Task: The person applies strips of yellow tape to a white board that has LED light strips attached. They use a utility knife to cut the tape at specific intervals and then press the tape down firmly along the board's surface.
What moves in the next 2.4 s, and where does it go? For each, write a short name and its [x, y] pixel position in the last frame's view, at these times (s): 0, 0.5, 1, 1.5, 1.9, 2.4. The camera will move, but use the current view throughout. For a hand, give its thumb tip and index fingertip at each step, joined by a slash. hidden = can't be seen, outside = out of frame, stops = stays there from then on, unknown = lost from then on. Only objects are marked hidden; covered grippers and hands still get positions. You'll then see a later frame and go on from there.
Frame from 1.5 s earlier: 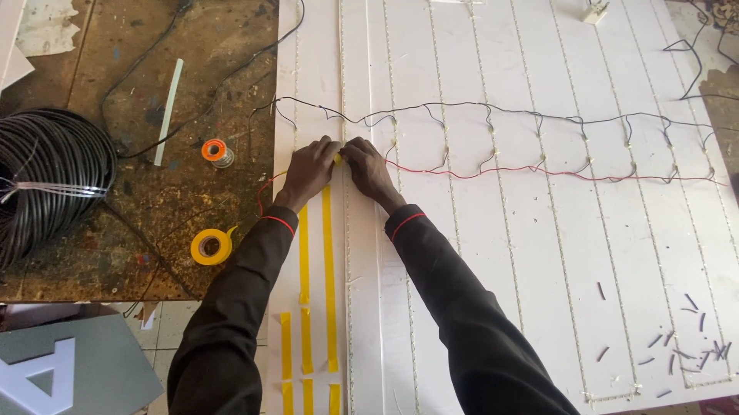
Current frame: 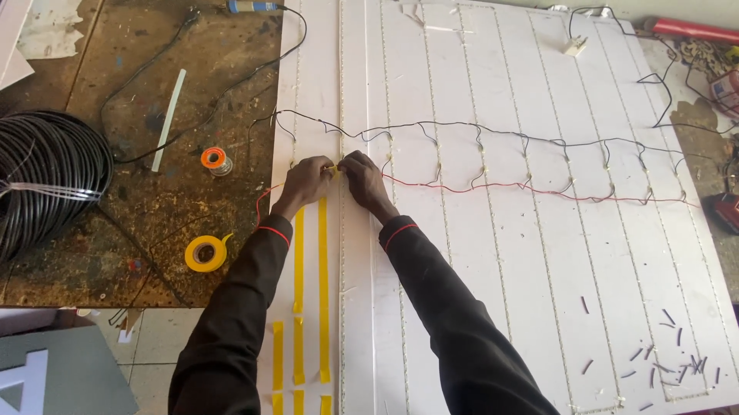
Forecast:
left hand: [330, 170]/[334, 167] [330, 172]/[337, 166] [331, 162]/[331, 166] [323, 167]/[327, 153] [325, 173]/[330, 167] [328, 174]/[334, 171]

